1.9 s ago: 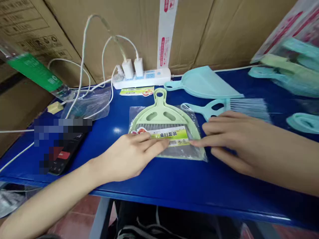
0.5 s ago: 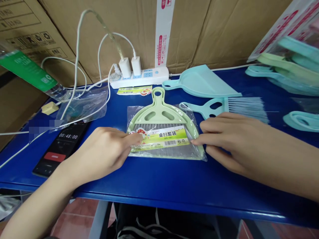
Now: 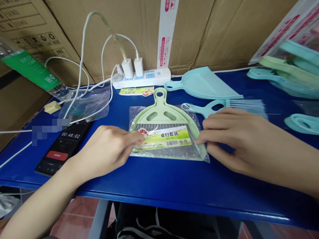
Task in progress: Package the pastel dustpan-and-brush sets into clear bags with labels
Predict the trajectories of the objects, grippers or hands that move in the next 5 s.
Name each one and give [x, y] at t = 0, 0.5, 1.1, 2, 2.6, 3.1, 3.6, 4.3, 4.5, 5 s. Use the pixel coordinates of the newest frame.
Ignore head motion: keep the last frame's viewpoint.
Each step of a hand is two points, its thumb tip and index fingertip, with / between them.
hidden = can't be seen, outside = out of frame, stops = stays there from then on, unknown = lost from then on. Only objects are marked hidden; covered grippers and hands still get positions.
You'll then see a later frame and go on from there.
right hand: [204, 136]/[202, 150] [204, 139]/[199, 152] [203, 140]/[198, 152] [198, 145]/[186, 151] [199, 146]/[189, 154] [187, 149]/[168, 145] [189, 147]/[172, 147] [190, 145]/[169, 145] [190, 145]/[170, 147] [194, 144]/[176, 148]

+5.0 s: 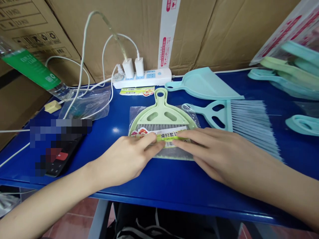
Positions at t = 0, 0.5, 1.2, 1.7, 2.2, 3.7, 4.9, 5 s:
left hand: [147, 151]/[162, 144] [146, 151]/[160, 144] [148, 151]/[163, 143] [148, 150]/[164, 142] [147, 151]/[163, 143] [145, 148]/[158, 143] [125, 140]/[142, 143] [123, 140]/[140, 143]
right hand: [195, 145]/[177, 148] [200, 146]/[180, 151] [199, 145]/[184, 150] [203, 142]/[190, 149] [205, 146]/[196, 155] unknown

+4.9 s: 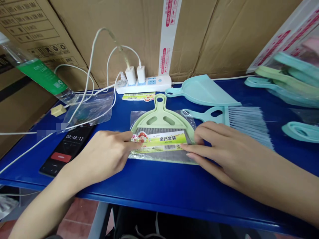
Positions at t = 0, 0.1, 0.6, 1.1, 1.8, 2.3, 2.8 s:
left hand: [127, 144]/[142, 147] [125, 144]/[141, 147] [119, 144]/[132, 147] unknown
right hand: [192, 148]/[188, 156] [194, 145]/[193, 156] [197, 147]/[195, 158] [198, 148]/[200, 160] [189, 141]/[199, 144] [192, 140]/[195, 136] [197, 132]/[200, 128]

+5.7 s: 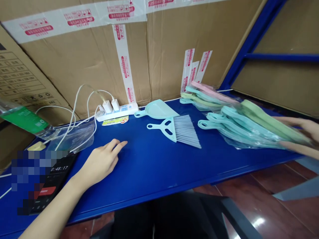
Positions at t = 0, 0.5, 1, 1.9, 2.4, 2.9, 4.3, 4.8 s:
green dustpan-and-brush set in clear bag: [272, 123] [267, 124] [262, 125] stops
light blue dustpan: [159, 110] [159, 110] [159, 110] [159, 110] [150, 120] [137, 137] [132, 141] [143, 144]
light blue hand brush: [172, 129] [172, 129] [172, 129] [172, 127] [173, 129] [172, 130] [170, 122] [155, 139]
left hand: [115, 152]/[126, 143] [117, 153]/[127, 148] [122, 154]/[130, 151] [156, 121]/[157, 120] [141, 129]/[144, 131] [125, 148]/[124, 151] [118, 157]/[124, 161] [130, 160]/[138, 152]

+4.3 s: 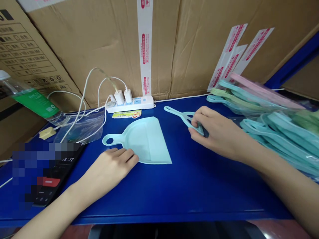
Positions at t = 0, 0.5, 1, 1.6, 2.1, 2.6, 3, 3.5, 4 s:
light blue dustpan: [145, 141] [158, 148] [163, 151] [164, 151] [165, 154] [165, 156] [164, 156] [164, 157] [165, 158]
light blue hand brush: [195, 123] [172, 143] [164, 147] [165, 152] [166, 153] [165, 155] [165, 154] [165, 156] [166, 157]
left hand: [127, 157]/[133, 163] [142, 166]/[152, 157] [138, 153]/[135, 133] [137, 150]/[143, 139] [140, 146]/[146, 149] [141, 147]/[145, 150] [143, 147]/[148, 148] [144, 149]/[148, 149] [143, 150]/[147, 149]
right hand: [189, 130]/[196, 133] [168, 154]/[175, 156] [163, 166]/[167, 166] [162, 168]/[149, 144] [163, 172]/[146, 150] [163, 169]/[147, 150] [164, 169]/[146, 150] [164, 169]/[146, 149] [163, 173]/[147, 149]

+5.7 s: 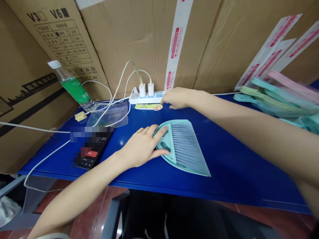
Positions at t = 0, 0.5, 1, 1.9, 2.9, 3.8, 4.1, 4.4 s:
light blue dustpan: [179, 145] [179, 145] [182, 145] [182, 145] [181, 146] [181, 143] [189, 136] [196, 124]
light blue hand brush: [171, 143] [172, 143] [173, 142] [173, 143] [173, 143] [170, 140] [179, 133] [187, 120]
yellow-green printed label card: [149, 107] [158, 108] [191, 129] [189, 145] [190, 145] [189, 142] [199, 135] [207, 122]
left hand: [170, 153]/[166, 128] [169, 149]/[162, 126] [169, 145]/[163, 126] [169, 145]/[164, 126] [155, 132]/[155, 130] [155, 128]/[156, 121] [136, 119]/[139, 119] [123, 122]/[127, 123]
right hand: [168, 106]/[161, 107] [173, 107]/[169, 109] [198, 144]/[194, 149] [186, 161]/[175, 133] [195, 147]/[186, 123] [191, 132]/[175, 119] [198, 128]/[184, 116] [207, 116]/[194, 110]

